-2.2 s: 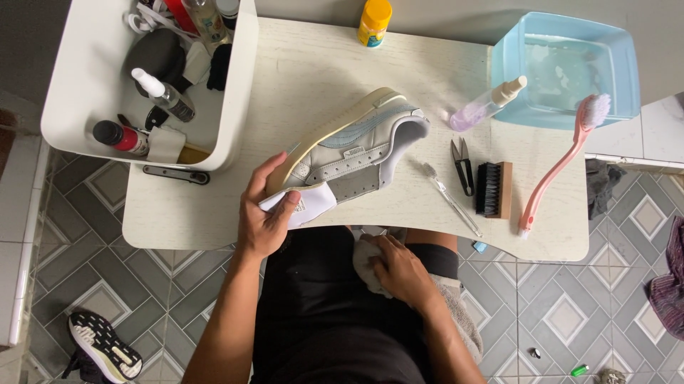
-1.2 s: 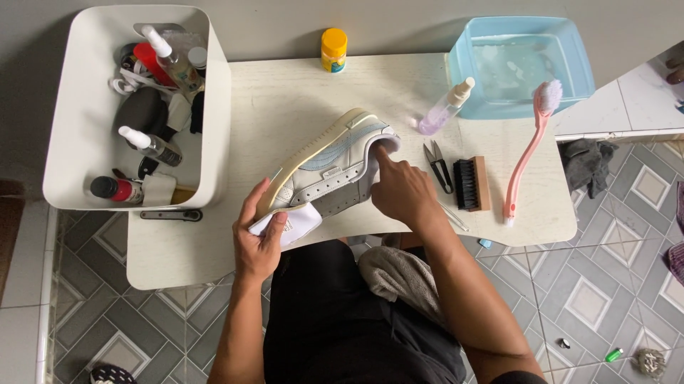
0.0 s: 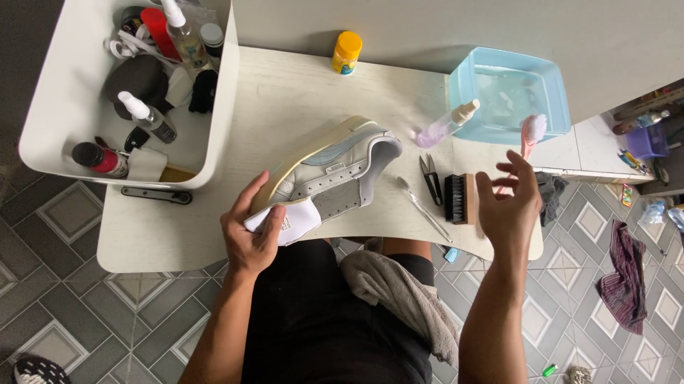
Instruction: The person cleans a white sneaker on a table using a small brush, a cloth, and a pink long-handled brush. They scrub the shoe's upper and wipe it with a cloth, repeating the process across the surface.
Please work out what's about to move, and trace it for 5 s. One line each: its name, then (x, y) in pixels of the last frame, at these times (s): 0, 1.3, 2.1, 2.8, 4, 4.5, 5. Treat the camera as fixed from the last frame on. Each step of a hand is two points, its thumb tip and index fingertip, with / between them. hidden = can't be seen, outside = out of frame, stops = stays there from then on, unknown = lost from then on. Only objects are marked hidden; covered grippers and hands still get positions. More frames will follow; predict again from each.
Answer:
white sneaker: (326, 179) (357, 170) (356, 167) (348, 190) (361, 182) (367, 168) (369, 171)
spray bottle with lilac liquid: (445, 126) (412, 199) (446, 168) (480, 137) (466, 146) stops
pink long-handled brush: (525, 151) (525, 151) (525, 151) (525, 151) (584, 210) (482, 225) (463, 193)
left hand: (280, 210)/(267, 178) (342, 186)/(321, 146) (336, 178)/(317, 139) (327, 204)/(302, 163) (350, 187)/(333, 149) (346, 177)/(331, 136) (353, 195)/(337, 141)
right hand: (481, 175)/(511, 154) (397, 208)/(409, 170) (391, 172)/(393, 157) (474, 122)/(503, 105) (528, 199)/(519, 206) (437, 179)/(420, 188) (407, 168)/(405, 185)

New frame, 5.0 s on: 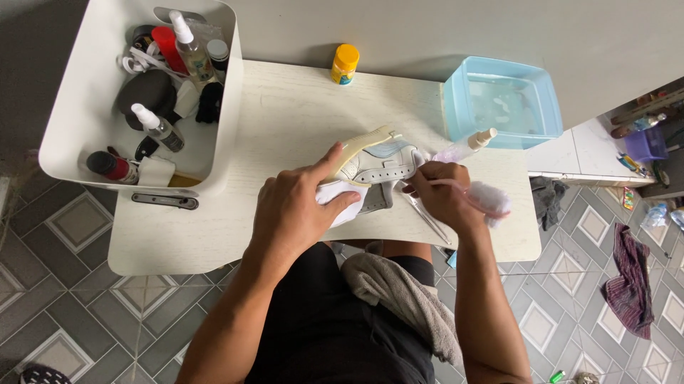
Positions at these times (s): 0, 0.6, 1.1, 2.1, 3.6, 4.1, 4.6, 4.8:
pink long-handled brush: (460, 193) (448, 200) (450, 207) (452, 193) (440, 202) (455, 193) (458, 195) (445, 199)
left hand: (355, 196)/(339, 145) (351, 188)/(339, 143) (350, 189)/(341, 143) (345, 188)/(338, 144) stops
right hand: (406, 171)/(404, 188) (415, 172)/(407, 166) (417, 182)/(409, 180) (421, 168)/(415, 161) (413, 177)/(403, 173) (424, 168)/(414, 163) (415, 173)/(407, 170) (407, 177)/(398, 177)

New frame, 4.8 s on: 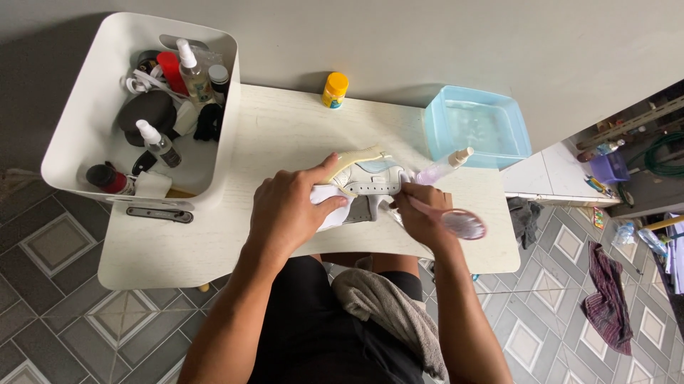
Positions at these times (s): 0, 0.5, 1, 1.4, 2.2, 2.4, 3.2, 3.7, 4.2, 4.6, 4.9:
pink long-handled brush: (432, 211) (434, 209) (444, 212) (426, 215) (429, 218) (447, 215) (539, 127) (570, 197) (426, 225) (434, 222) (436, 216)
left hand: (336, 200)/(331, 157) (336, 197)/(330, 156) (337, 198)/(328, 154) (336, 198)/(330, 155) (337, 198)/(332, 156) (338, 196)/(330, 153) (336, 207)/(313, 163) (331, 202)/(314, 163) (337, 200)/(335, 155) (337, 194)/(335, 151) (336, 194)/(332, 150)
right hand: (396, 191)/(387, 192) (405, 185)/(397, 183) (410, 184)/(402, 183) (399, 196)/(393, 193) (397, 194)/(390, 197) (405, 196)/(392, 194) (518, 114)/(500, 125) (551, 164)/(528, 162) (395, 197)/(388, 198) (407, 193)/(399, 190) (406, 186)/(399, 180)

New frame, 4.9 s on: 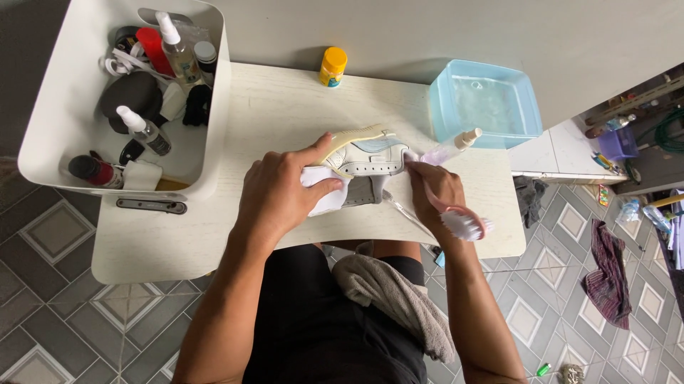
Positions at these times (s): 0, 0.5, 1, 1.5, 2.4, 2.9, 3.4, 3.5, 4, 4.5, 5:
pink long-handled brush: (438, 203) (446, 202) (449, 194) (451, 194) (451, 194) (445, 197) (438, 206) (431, 206) (442, 200) (453, 193) (457, 194)
right hand: (407, 171)/(399, 165) (409, 173)/(402, 172) (409, 170)/(401, 175) (409, 172)/(403, 178) (397, 177)/(390, 193) (408, 175)/(399, 181) (407, 174)/(399, 177) (403, 182)/(396, 185) (402, 181)/(395, 194) (401, 177)/(389, 188) (414, 173)/(405, 181)

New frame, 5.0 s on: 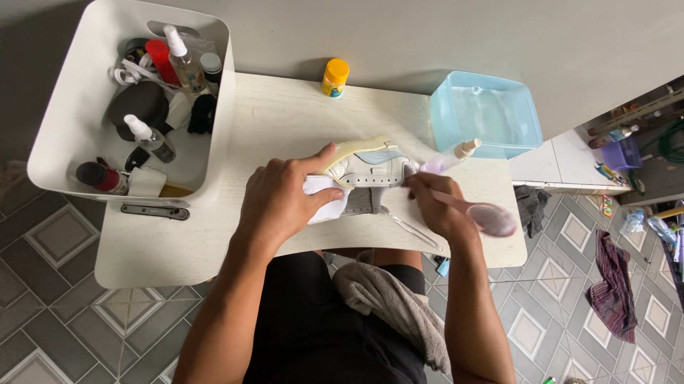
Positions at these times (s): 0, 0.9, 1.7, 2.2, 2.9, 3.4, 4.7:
white sneaker: (359, 178) (357, 179) (364, 178) (364, 175) (359, 178) (335, 178) (332, 180)
pink long-handled brush: (457, 204) (455, 202) (422, 226) (426, 213) (443, 214) (522, 193) (493, 185)
left hand: (330, 192)/(329, 146) (328, 195)/(330, 146) (338, 192)/(334, 149) (340, 181)/(337, 138) (334, 184)/(326, 141) (306, 200)/(286, 163) (294, 200)/(287, 179)
right hand: (414, 182)/(406, 190) (401, 186)/(396, 200) (406, 185)/(399, 190) (395, 176)/(392, 182) (398, 192)/(389, 210) (511, 193)/(504, 196) (489, 211)/(513, 193)

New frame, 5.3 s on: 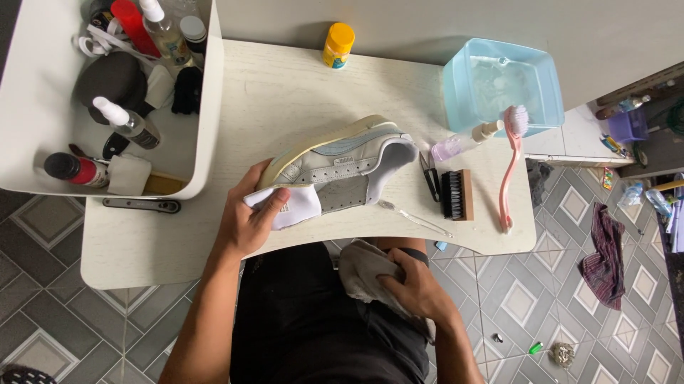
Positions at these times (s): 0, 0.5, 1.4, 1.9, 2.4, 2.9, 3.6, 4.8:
white sneaker: (335, 173) (326, 173) (330, 187) (337, 195) (337, 198) (335, 197) (364, 201) (378, 189)
small clear toothbrush: (416, 219) (412, 200) (426, 127) stops
gray towel: (379, 279) (391, 293) (381, 288) (384, 293) (429, 280) (371, 297) (408, 260) (453, 278)
left hand: (285, 192)/(282, 163) (275, 187)/(276, 164) (277, 195)/(280, 170) (284, 203)/(286, 174) (285, 206)/(286, 172) (284, 203)/(287, 172) (340, 218)/(326, 172) (361, 193)/(332, 157)
right hand: (384, 279)/(391, 276) (408, 208)/(411, 204) (403, 283)/(405, 299) (370, 272)/(376, 265) (505, 319)/(480, 296) (398, 310)/(366, 286) (421, 257)/(416, 250) (458, 282)/(463, 248)

